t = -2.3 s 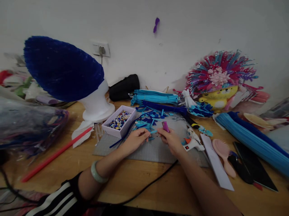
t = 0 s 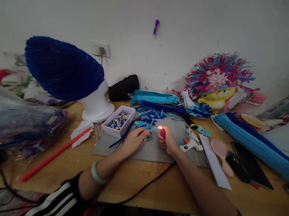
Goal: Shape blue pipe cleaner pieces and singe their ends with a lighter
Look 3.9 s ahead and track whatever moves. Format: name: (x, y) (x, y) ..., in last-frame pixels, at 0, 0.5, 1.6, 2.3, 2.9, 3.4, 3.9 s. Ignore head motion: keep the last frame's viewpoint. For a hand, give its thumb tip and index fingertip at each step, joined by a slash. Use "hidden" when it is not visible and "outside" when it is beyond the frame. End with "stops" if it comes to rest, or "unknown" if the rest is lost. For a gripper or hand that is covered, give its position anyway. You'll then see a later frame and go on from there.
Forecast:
purple lighter: (163, 134) (162, 133) (160, 131) (164, 127) (160, 130) (162, 128) hidden
short light blue pipe cleaner piece: (153, 130) (154, 130) (150, 133) (151, 128) (148, 135) (150, 134) (150, 131)
left hand: (148, 131)/(145, 139) (149, 131)/(145, 140) (150, 131)/(147, 139) (149, 130)/(146, 130) (147, 135)/(149, 134) (147, 135)/(148, 136) (146, 133)/(146, 136)
right hand: (161, 125)/(163, 138) (160, 124)/(161, 138) (150, 132)/(153, 135) (154, 128)/(155, 132) (150, 134)/(151, 134) (154, 129)/(155, 131) unknown

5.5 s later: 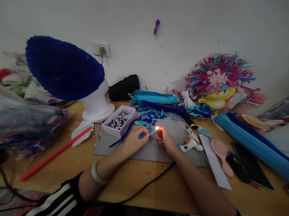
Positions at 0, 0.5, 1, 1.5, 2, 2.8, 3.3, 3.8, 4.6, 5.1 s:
purple lighter: (160, 134) (160, 134) (161, 134) (163, 127) (158, 121) (161, 125) (163, 127) stops
left hand: (147, 134)/(147, 138) (147, 134)/(147, 137) (146, 133)/(146, 136) (139, 125)/(141, 127) (132, 130)/(143, 123) (141, 130)/(147, 130) (146, 129)/(148, 125) (144, 127)/(144, 130) (147, 131)/(148, 132) (148, 129)/(148, 128)

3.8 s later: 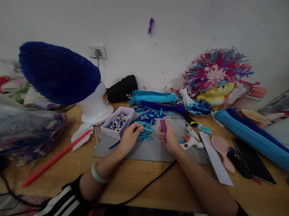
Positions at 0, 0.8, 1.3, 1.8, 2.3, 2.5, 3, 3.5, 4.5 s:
short light blue pipe cleaner piece: (148, 129) (150, 131) (149, 127) (151, 132) (145, 124) (146, 123) (150, 127) stops
left hand: (143, 127)/(142, 130) (146, 131)/(147, 132) (147, 129)/(147, 128) (149, 132)/(149, 138) (143, 127)/(143, 128) (144, 125)/(143, 130) (147, 129)/(146, 135) stops
right hand: (160, 119)/(159, 129) (152, 128)/(157, 127) (155, 124)/(156, 128) (152, 127)/(155, 130) (161, 120)/(159, 126) (161, 120)/(158, 127) (160, 121)/(162, 134) (159, 122)/(162, 134) (160, 125)/(161, 135)

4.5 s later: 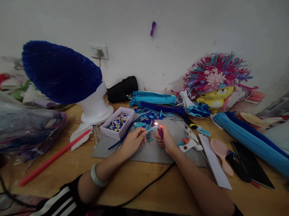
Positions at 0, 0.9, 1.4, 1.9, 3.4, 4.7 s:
purple lighter: (160, 133) (158, 128) (157, 129) hidden hidden (160, 122)
short light blue pipe cleaner piece: (151, 129) (150, 134) (147, 134) (149, 133) (150, 130) hidden
left hand: (147, 132)/(146, 137) (149, 135)/(146, 136) (147, 136)/(147, 134) (145, 133)/(145, 137) (146, 132)/(145, 135) (140, 130)/(144, 127)
right hand: (160, 126)/(160, 136) (149, 130)/(152, 133) (152, 134)/(150, 133) unknown

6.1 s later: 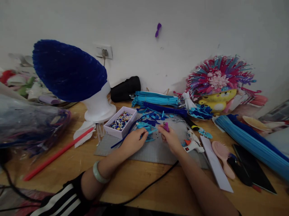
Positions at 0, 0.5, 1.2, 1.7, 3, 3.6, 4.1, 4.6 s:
purple lighter: (166, 127) (161, 132) (162, 133) (162, 133) (167, 132) (160, 131) stops
left hand: (147, 133)/(147, 139) (146, 130)/(145, 136) (147, 131)/(146, 136) (147, 131)/(146, 137) (147, 130)/(145, 136) (152, 133)/(148, 140) (149, 135)/(149, 133) (147, 135)/(147, 138)
right hand: (157, 126)/(159, 128) (159, 122)/(157, 130) (160, 125)/(162, 137) (160, 125)/(162, 137) (164, 122)/(163, 131) (151, 132)/(153, 134) (152, 135)/(153, 136) (154, 130)/(156, 135)

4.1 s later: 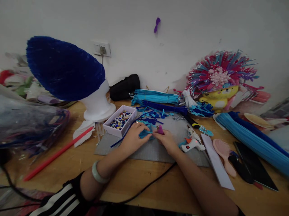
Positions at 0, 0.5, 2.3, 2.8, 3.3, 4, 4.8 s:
purple lighter: (160, 130) (161, 129) (161, 133) (166, 130) (159, 127) (168, 124) (159, 130)
left hand: (149, 134)/(149, 132) (147, 134)/(147, 136) (149, 132)/(147, 137) (147, 131)/(146, 135) (139, 127)/(141, 127) (142, 127)/(144, 125) (138, 128)/(143, 125)
right hand: (152, 133)/(153, 134) (154, 129)/(156, 133) (159, 124)/(160, 136) (167, 120)/(163, 131) (157, 129)/(154, 131) (159, 125)/(156, 126) (154, 131)/(153, 135)

